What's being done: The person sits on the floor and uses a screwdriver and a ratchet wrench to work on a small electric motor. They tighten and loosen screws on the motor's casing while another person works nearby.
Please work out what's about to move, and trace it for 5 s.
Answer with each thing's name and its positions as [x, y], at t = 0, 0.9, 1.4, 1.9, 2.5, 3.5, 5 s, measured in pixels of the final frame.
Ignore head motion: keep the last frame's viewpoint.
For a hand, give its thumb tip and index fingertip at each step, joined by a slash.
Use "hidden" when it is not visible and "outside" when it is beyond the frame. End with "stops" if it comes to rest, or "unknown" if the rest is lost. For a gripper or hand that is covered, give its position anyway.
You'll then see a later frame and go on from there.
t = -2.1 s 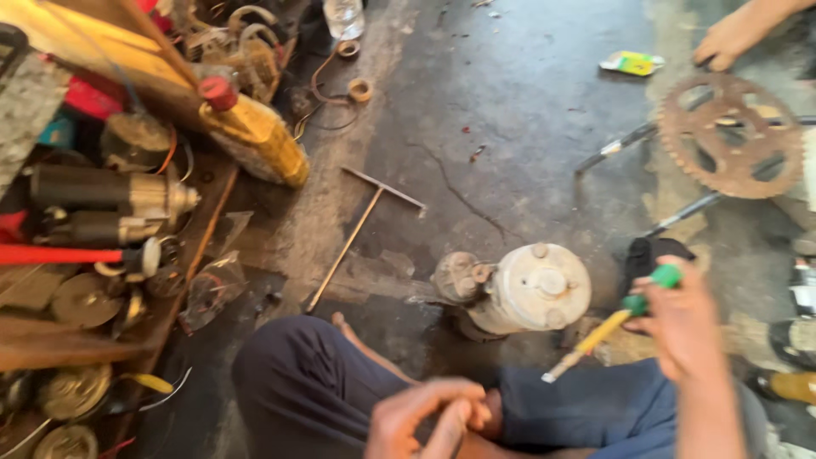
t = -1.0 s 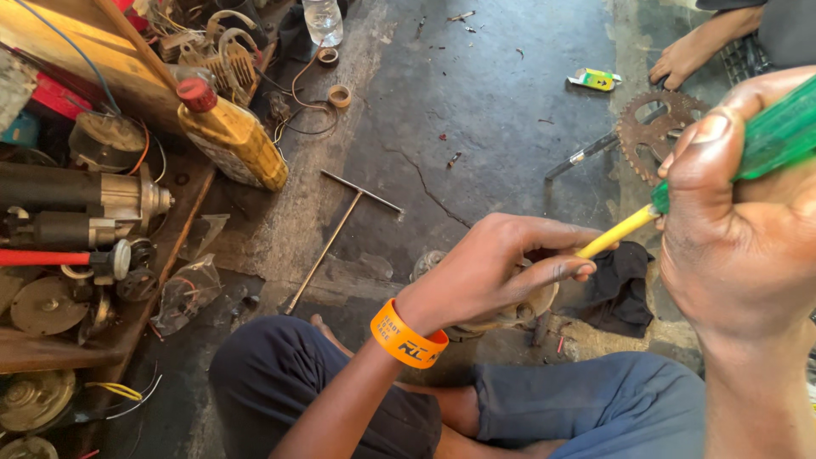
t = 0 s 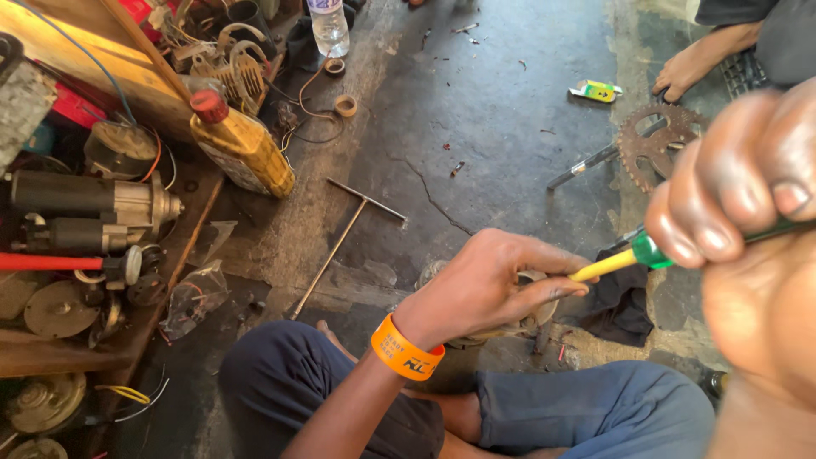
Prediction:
screwdriver with green handle and yellow shaft: [644, 251] [672, 329] [706, 334] [646, 373] [582, 414] [610, 420] [635, 244]
left hand: [579, 297]/[589, 270] [532, 335]/[540, 257] [537, 345]/[543, 260] [664, 417]/[694, 391] [524, 375]/[520, 365] [572, 424]/[596, 402] [562, 294]/[565, 275]
right hand: [787, 173]/[790, 238] [710, 248]/[722, 278] [698, 295]/[702, 307] [679, 351]/[674, 347] [668, 427]/[662, 415] [654, 392]/[635, 388] [763, 150]/[714, 177]

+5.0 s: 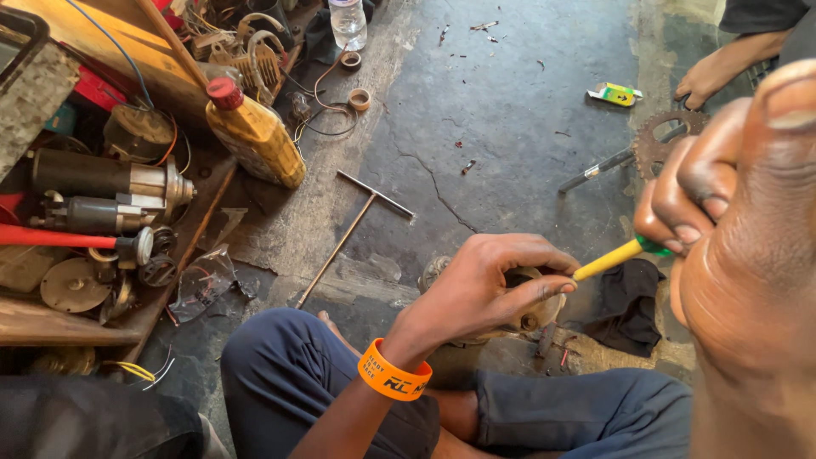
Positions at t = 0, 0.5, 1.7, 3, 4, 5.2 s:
screwdriver with green handle and yellow shaft: [644, 242] [656, 254] [638, 260] [621, 257] [643, 282] [645, 260]
left hand: [568, 289]/[573, 271] [559, 362]/[545, 265] [599, 299]/[615, 282] [542, 344]/[547, 278] [544, 350]/[555, 277] [611, 303]/[625, 278]
right hand: [779, 153]/[728, 179] [756, 161]/[764, 225] [756, 184]/[715, 258] [747, 230]/[760, 255] [789, 236]/[802, 261] outside

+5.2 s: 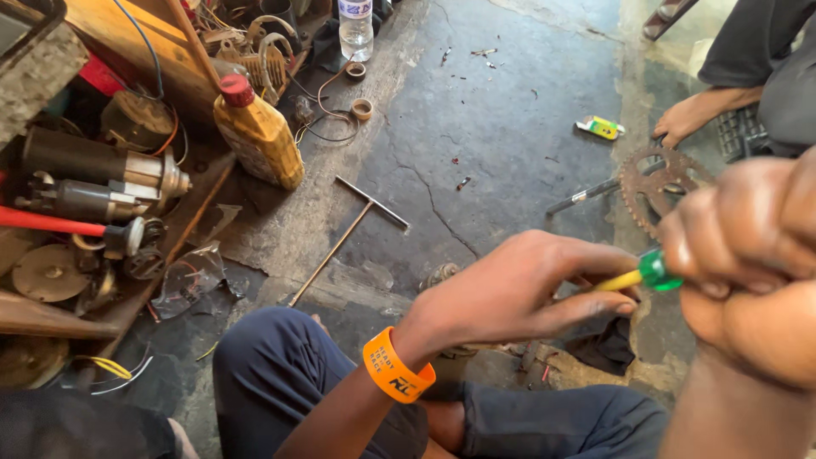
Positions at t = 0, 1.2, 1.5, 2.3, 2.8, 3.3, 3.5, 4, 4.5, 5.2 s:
screwdriver with green handle and yellow shaft: [648, 272] [647, 275] [655, 268] [688, 241] [690, 242] [692, 254] [675, 255] [693, 272] stops
left hand: [616, 310]/[627, 288] [626, 303]/[634, 281] [639, 296]/[632, 273] [635, 300]/[641, 263] [627, 303]/[632, 258] [634, 304]/[634, 267] [646, 294]/[622, 273] [651, 304]/[637, 273] [649, 309]/[629, 281] [663, 317]/[653, 269]
right hand: [812, 226]/[807, 277] outside outside/[794, 256] [704, 233]/[741, 148] [736, 236]/[776, 147] [724, 245]/[772, 164] [737, 269]/[760, 199] [720, 254]/[750, 190] [731, 282]/[767, 224] [756, 265]/[776, 233]

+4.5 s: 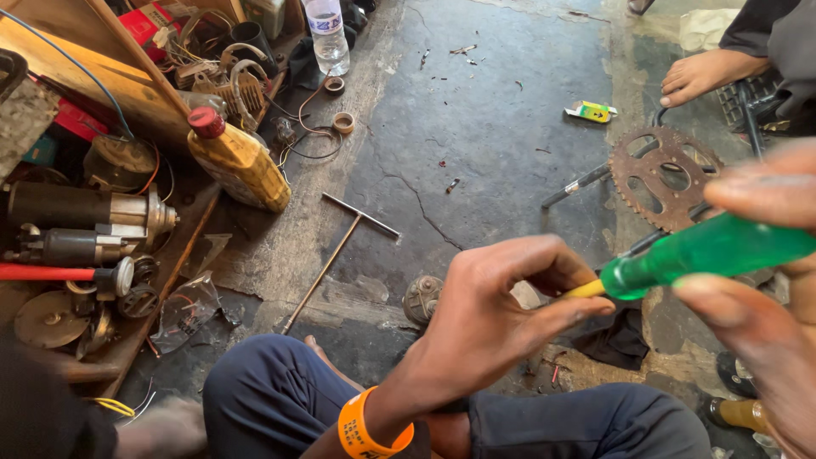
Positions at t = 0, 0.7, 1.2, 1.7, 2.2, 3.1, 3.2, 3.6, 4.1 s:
screwdriver with green handle and yellow shaft: [650, 268] [654, 269] [630, 259] [653, 270] [649, 270] [658, 247] [657, 248] [660, 264] [620, 285]
left hand: [608, 312]/[588, 283] [624, 318]/[610, 268] [608, 308]/[577, 278] [597, 315]/[599, 276] [593, 311]/[565, 279] [564, 309]/[580, 259] [565, 308]/[578, 259] [569, 322]/[586, 251] [581, 317]/[595, 265]
right hand: [690, 276]/[725, 208] [722, 251]/[739, 215] [648, 299]/[731, 244] [633, 252]/[687, 163] [600, 297]/[626, 247] [611, 291]/[626, 242] [608, 292]/[622, 244] [604, 298]/[632, 241] [565, 319]/[592, 279]

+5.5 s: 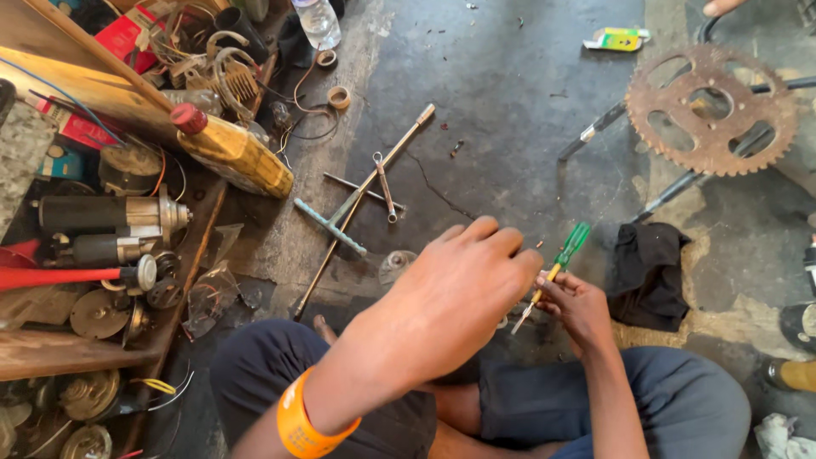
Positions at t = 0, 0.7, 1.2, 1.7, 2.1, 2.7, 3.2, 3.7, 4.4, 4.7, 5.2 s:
screwdriver with green handle and yellow shaft: [556, 269] [527, 331] [535, 310] stops
metal ratchet wrench with socket extension: hidden [551, 310] [551, 310] [551, 310] [551, 310] [551, 310] [551, 310] [551, 310] [693, 294] [650, 436] outside
left hand: [499, 294]/[519, 275] [352, 249]/[346, 243] [362, 247]/[358, 240] [370, 247]/[368, 237] [376, 245]/[376, 239] [351, 273]/[342, 263] [316, 370]/[223, 344] [358, 425]/[332, 408] [467, 361]/[436, 258] [526, 447]/[514, 403] outside/[508, 455]
right hand: [543, 282]/[538, 282] [478, 371]/[488, 362] [492, 358]/[499, 356] [485, 352]/[493, 344] [435, 364]/[436, 358] [428, 353]/[432, 341] [658, 383]/[738, 396] [611, 343]/[626, 316] [715, 276]/[702, 274] [708, 431]/[697, 401] outside/[570, 430]

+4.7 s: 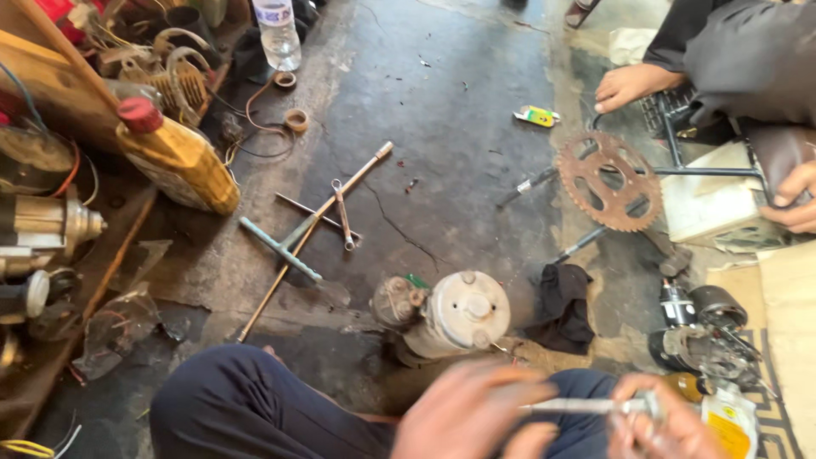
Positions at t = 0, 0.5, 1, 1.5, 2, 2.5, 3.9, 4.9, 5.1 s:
metal ratchet wrench with socket extension: [631, 407] outside outside outside outside outside outside [589, 295] [585, 303]
left hand: [537, 434]/[525, 395] outside outside outside outside outside outside/[504, 458] [484, 347]/[488, 265] [488, 342]/[491, 262]
right hand: [632, 423]/[620, 400] outside/[524, 442] outside/[507, 458] outside/[503, 453] outside outside unknown

